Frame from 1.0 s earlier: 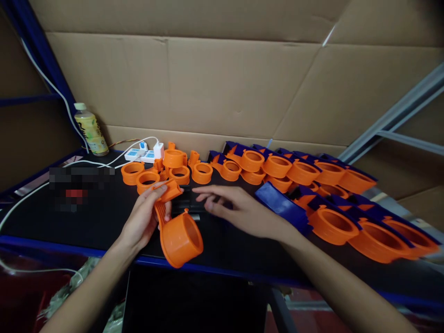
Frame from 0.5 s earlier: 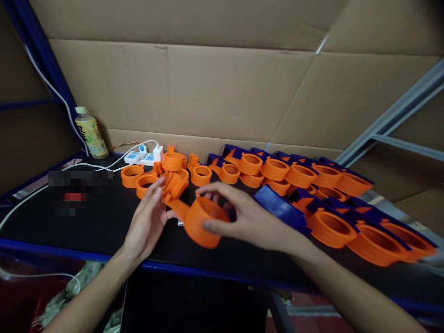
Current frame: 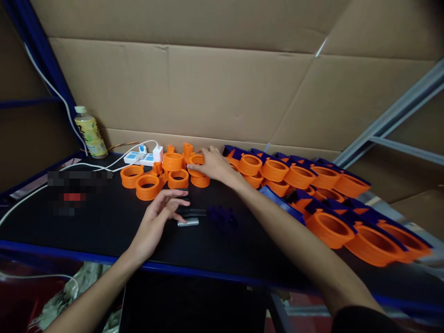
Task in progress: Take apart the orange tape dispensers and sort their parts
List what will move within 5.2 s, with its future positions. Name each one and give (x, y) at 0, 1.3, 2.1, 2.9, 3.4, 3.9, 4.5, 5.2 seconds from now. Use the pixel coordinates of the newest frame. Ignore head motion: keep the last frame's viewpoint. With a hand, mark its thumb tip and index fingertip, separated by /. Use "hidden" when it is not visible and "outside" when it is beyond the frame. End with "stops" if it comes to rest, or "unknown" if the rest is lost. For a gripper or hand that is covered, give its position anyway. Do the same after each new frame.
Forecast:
orange tape dispenser body: (250, 165) (199, 240) (219, 299) (200, 299) (213, 305) (216, 304) (205, 293) (195, 295)
long blue plastic cover: (237, 152) (207, 215) hidden (282, 203) (276, 206) (279, 210) stops
small blue plastic clip: hidden (177, 197) (207, 232) (193, 227) (207, 235) (212, 231) (261, 195) (235, 230)
serrated metal blade: hidden hidden hidden hidden hidden (193, 223) (181, 213) (188, 218)
black plastic roller: hidden hidden hidden hidden hidden (196, 230) (187, 219) (194, 224)
left hand: (178, 199)/(184, 193) (176, 201)/(184, 196) (210, 237)/(208, 221) (194, 225)/(205, 217) (195, 221)/(211, 223) (200, 223)/(204, 232) (191, 216)/(201, 225) (197, 219)/(201, 224)
right hand: (190, 164)/(199, 151) (189, 270)/(197, 263) (233, 254)/(213, 238) (279, 185)/(275, 178) (274, 189)/(274, 183) (215, 245)/(209, 226) (257, 207)/(248, 198) (249, 238)/(237, 227)

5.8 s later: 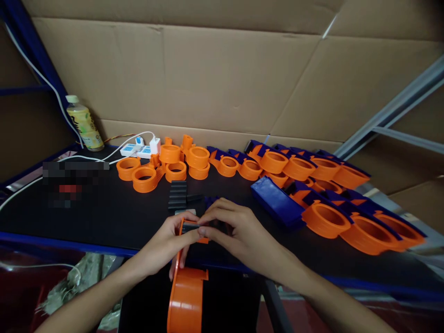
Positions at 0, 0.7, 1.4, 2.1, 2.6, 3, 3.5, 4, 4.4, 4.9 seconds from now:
orange tape dispenser body: (186, 291) (147, 255) (175, 264) (168, 256) (186, 234) (232, 150) (233, 163) (224, 184) (230, 185) (233, 173)
orange tape dispenser body: (227, 166) (227, 166) (227, 166) (227, 166) (227, 166) (227, 166) (234, 167) (239, 167) (241, 167) (255, 127)
long blue plastic cover: (218, 152) (218, 152) (218, 152) (218, 152) (218, 152) (218, 152) (218, 152) (218, 152) (232, 131) (250, 103)
serrated metal blade: (191, 223) (181, 213) (183, 213) stops
black plastic roller: (191, 229) (155, 194) (182, 207) (195, 201) hidden hidden hidden hidden hidden hidden
left hand: (205, 229)/(206, 226) (154, 191)/(157, 196) (183, 204)/(184, 206) (170, 195)/(170, 202) (158, 187)/(168, 185) (170, 197)/(176, 189) (193, 209)/(198, 192) (216, 181)/(223, 166) (224, 174)/(242, 167) (233, 166)/(237, 160)
right hand: (205, 228)/(199, 225) (190, 213)/(190, 215) (188, 213)/(181, 201) (201, 203)/(197, 198) (195, 264)/(187, 207) (229, 158)/(233, 139) (226, 175)/(234, 153) (238, 173)/(226, 158) (235, 169)/(232, 166) (261, 136)/(262, 132)

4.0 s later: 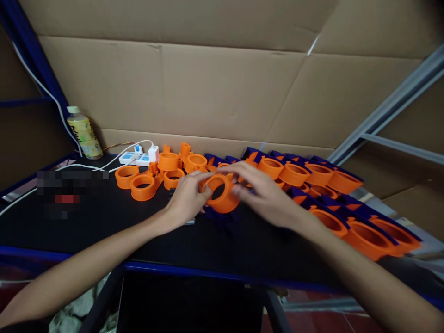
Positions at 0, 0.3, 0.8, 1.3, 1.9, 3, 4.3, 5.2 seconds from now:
orange tape dispenser body: (221, 191) (227, 193) (230, 180) hidden hidden (222, 176) stops
orange tape dispenser body: (235, 174) (238, 174) (250, 135) (254, 137) (211, 193) (212, 244) (223, 262) (202, 256)
long blue plastic cover: (215, 159) (228, 139) (245, 113) (250, 112) (210, 157) (216, 212) (232, 227) (250, 203)
small blue plastic clip: hidden hidden hidden hidden (194, 148) (200, 193) (218, 205) (191, 193)
left hand: (213, 188)/(220, 174) (221, 182)/(238, 174) (230, 173)/(234, 168) unknown
right hand: (233, 181)/(222, 167) (232, 176)/(229, 173) (256, 144)/(257, 140) (260, 146)/(263, 141) (222, 215)/(226, 215) (216, 205)/(218, 213) (230, 223)/(229, 206) (253, 199)/(249, 188)

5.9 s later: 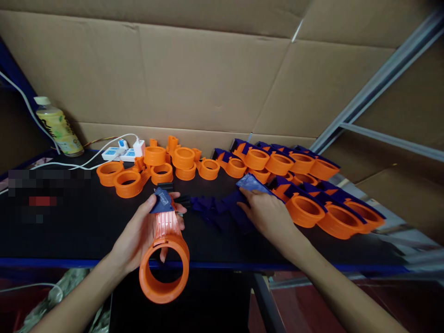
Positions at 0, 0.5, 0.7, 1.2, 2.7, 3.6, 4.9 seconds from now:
orange tape dispenser body: (164, 264) (166, 265) (171, 266) (172, 285) (128, 262) (134, 262) (149, 260)
small blue plastic clip: (162, 201) (165, 203) (170, 204) (179, 211) hidden hidden hidden
serrated metal blade: hidden hidden hidden (168, 202) (168, 210) (170, 216) (170, 217)
black plastic roller: hidden hidden hidden (169, 210) (139, 194) (148, 198) (184, 193)
left hand: (156, 195)/(178, 193) (159, 196)/(181, 196) (158, 196)/(182, 193) (173, 211)/(174, 220) (137, 194)/(146, 191) (145, 196)/(154, 195) (153, 196)/(160, 197)
right hand: (242, 202)/(242, 190) (240, 227)/(240, 222) (242, 221)/(238, 215) (183, 224)/(180, 206) (181, 207)/(178, 208) (173, 220)/(174, 218) (193, 190)/(183, 189)

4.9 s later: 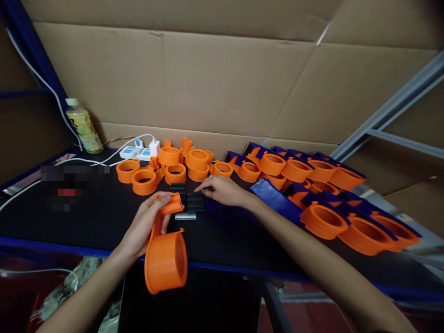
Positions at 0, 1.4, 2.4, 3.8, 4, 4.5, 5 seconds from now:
orange tape dispenser body: (166, 256) (232, 159) (235, 169) stops
orange tape dispenser body: (272, 164) hidden (269, 164) (214, 286) (218, 290) (202, 281) (193, 276)
long blue plastic cover: (260, 148) hidden (257, 148) (218, 241) (239, 221) (273, 198) (275, 199)
small blue plastic clip: hidden hidden hidden (194, 222) (169, 225) (188, 217) (187, 212)
left hand: (170, 195)/(176, 196) (171, 198)/(179, 189) (181, 205)/(190, 205) (188, 226)/(195, 216) (174, 227)/(190, 206) (183, 215)/(196, 206) (174, 204)/(195, 205)
right hand: (206, 191)/(196, 190) (231, 159)/(232, 147) (259, 162)/(272, 164) (218, 234)/(205, 221) (238, 202)/(226, 195) (268, 184)/(266, 173) (250, 191)/(252, 187)

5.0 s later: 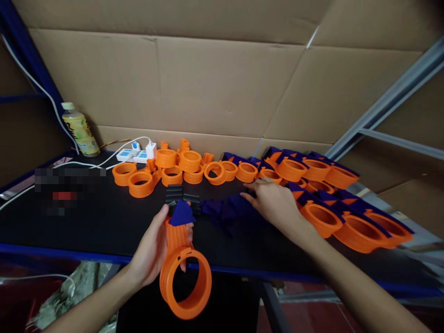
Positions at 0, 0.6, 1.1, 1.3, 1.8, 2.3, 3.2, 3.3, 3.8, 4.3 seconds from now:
orange tape dispenser body: (185, 277) (207, 291) (183, 290) (176, 289) (164, 302) (151, 260) (177, 258) (176, 259) (179, 258) (215, 187)
small blue plastic clip: (182, 214) (199, 221) (225, 204) (219, 209) hidden hidden hidden hidden hidden hidden
serrated metal blade: hidden (183, 215) (173, 210) (176, 214) (176, 228) (178, 218) stops
black plastic roller: hidden (189, 220) (180, 215) (181, 221) (176, 234) (154, 201) (192, 187) (192, 190) (188, 191) (188, 191)
left hand: (169, 206)/(190, 206) (188, 220)/(193, 229) (178, 211)/(186, 217) (181, 217)/(187, 218) (187, 235)/(189, 230) (154, 201)/(158, 200) (165, 199)/(171, 199) (165, 199)/(171, 198) (165, 204)/(171, 200) (156, 200)/(164, 184)
right hand: (245, 191)/(247, 188) (201, 233)/(196, 216) (234, 203)/(230, 197) (231, 213)/(226, 206) (189, 227)/(188, 232) (185, 217)/(184, 218) (200, 185)/(199, 183) (198, 189)/(197, 187) (195, 182)/(190, 183) (218, 193)/(213, 168)

